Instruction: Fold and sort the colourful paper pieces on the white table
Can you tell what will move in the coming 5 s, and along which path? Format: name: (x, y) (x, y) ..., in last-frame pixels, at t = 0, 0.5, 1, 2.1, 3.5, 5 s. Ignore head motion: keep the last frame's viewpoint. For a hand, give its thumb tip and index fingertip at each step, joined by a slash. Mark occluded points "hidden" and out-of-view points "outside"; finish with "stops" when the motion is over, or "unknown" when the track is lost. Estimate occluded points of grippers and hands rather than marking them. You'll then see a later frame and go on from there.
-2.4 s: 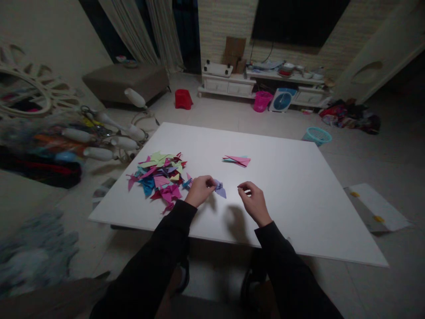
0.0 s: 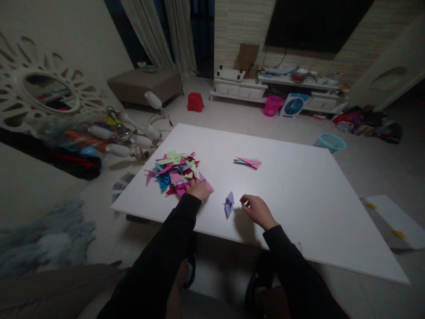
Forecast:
blue paper crane: (220, 181) (231, 181) (241, 193) (240, 205) stops
pink paper airplane: (207, 184) (210, 182) (210, 182) (210, 182) (208, 183) (256, 183)
left hand: (211, 190)/(207, 187) (227, 180)/(230, 180) (238, 192)/(242, 193) (227, 205)/(233, 203) (217, 199)/(214, 191) (244, 193)/(242, 190)
right hand: (244, 205)/(241, 204) (248, 192)/(246, 191) (246, 193)/(244, 193) (249, 208)/(243, 205) (249, 204)/(245, 200) (249, 185)/(249, 186)

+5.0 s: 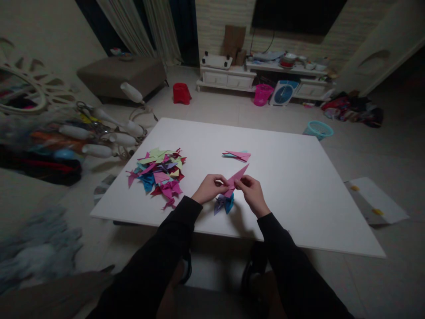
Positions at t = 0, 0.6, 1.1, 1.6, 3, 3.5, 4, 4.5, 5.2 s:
pink paper airplane: (234, 181) (233, 183) (235, 179) (239, 183) (240, 154) stops
light green paper pinwheel: (153, 157) (153, 157) (153, 157) (153, 157) (153, 157) (153, 157) (160, 153) (154, 152) (256, 181)
left hand: (230, 189)/(228, 186) (233, 182)/(230, 185) (236, 178)/(232, 173) (230, 190)/(231, 185) (229, 160)/(228, 160) (162, 161)/(159, 154) (161, 163)/(164, 160) (154, 150)/(153, 149) (251, 203)/(258, 201)
right hand: (235, 180)/(235, 181) (234, 185)/(237, 183) (241, 182)/(238, 183) (248, 187)/(245, 188) (254, 186)/(251, 186) (252, 189)/(249, 190) (247, 188)/(245, 188) (251, 189)/(248, 190) (267, 175)/(259, 174)

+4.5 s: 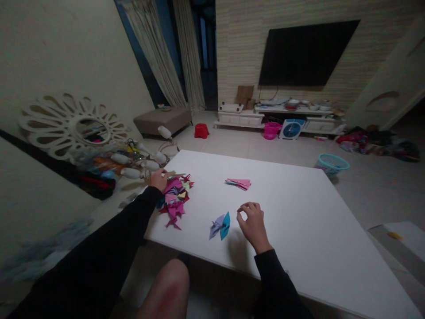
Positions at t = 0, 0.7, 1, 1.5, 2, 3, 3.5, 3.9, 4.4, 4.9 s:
light green paper pinwheel: (169, 175) (241, 204) (240, 194) (238, 197) (233, 201) stops
left hand: (169, 173)/(169, 173) (236, 224)/(242, 223) (234, 219)/(238, 219) (234, 206)/(233, 202) (234, 203)/(234, 199) stops
right hand: (240, 212)/(238, 213) (249, 199)/(244, 198) (249, 193)/(246, 193) (241, 197)/(242, 195) (237, 201)/(240, 196) stops

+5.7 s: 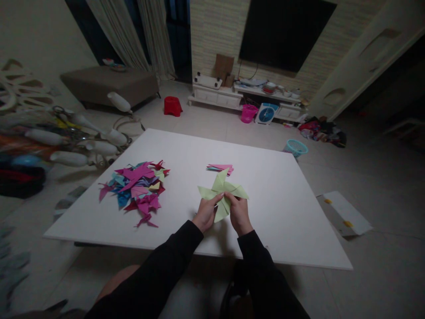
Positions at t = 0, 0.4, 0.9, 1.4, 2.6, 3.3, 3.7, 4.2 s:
light green paper pinwheel: (223, 193) (222, 197) (224, 192) (224, 195) (219, 197) (222, 199) (221, 200) (215, 191)
right hand: (225, 192)/(227, 185) (224, 194)/(225, 187) (226, 192)/(226, 187) (226, 194)/(226, 188) (225, 195)/(226, 189) (226, 195)/(228, 187) (227, 195)/(227, 191) (242, 189)/(240, 188)

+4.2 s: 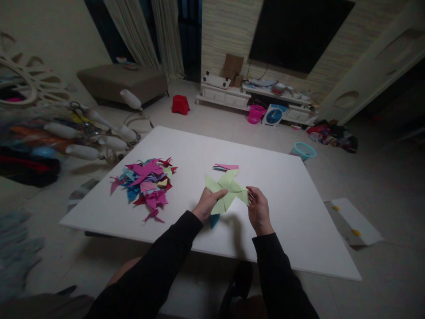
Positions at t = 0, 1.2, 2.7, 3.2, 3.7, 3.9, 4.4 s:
light green paper pinwheel: (227, 191) (231, 197) (269, 177) (274, 180) stops
magenta paper pinwheel: (144, 171) (144, 171) (144, 171) (144, 171) (154, 163) (177, 160) (217, 190)
left hand: (230, 191)/(229, 185) (233, 202)/(232, 199) (214, 196)/(217, 193) (190, 182)/(191, 178) (173, 175)/(172, 172) (165, 172)/(164, 171) (205, 187)/(207, 189)
right hand: (250, 190)/(247, 189) (234, 200)/(234, 199) (261, 175)/(264, 173) (160, 172)/(160, 171) (158, 165)/(159, 164) (181, 164)/(184, 164) (233, 191)/(236, 193)

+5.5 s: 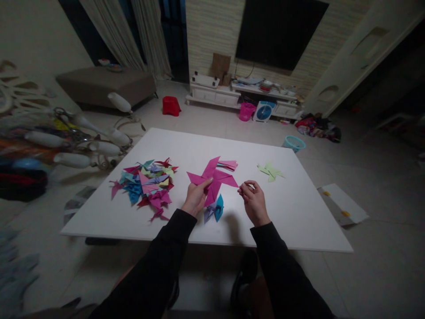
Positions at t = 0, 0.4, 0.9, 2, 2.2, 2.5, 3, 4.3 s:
magenta paper pinwheel: (212, 180) (213, 176) (216, 177) (216, 177) (216, 177) (216, 178) (216, 177) (232, 195)
left hand: (214, 178)/(210, 177) (216, 175)/(212, 174) (218, 176)/(214, 175) (216, 176)/(214, 174) (217, 176)/(214, 174) (218, 177)/(215, 175) (218, 176)/(215, 175) (233, 197)/(229, 187)
right hand: (242, 184)/(247, 184) (239, 182)/(243, 180) (241, 185)/(245, 181) (238, 184)/(238, 188) (238, 184)/(237, 186) (239, 185)/(239, 188) (242, 183)/(239, 185) (232, 194)/(231, 191)

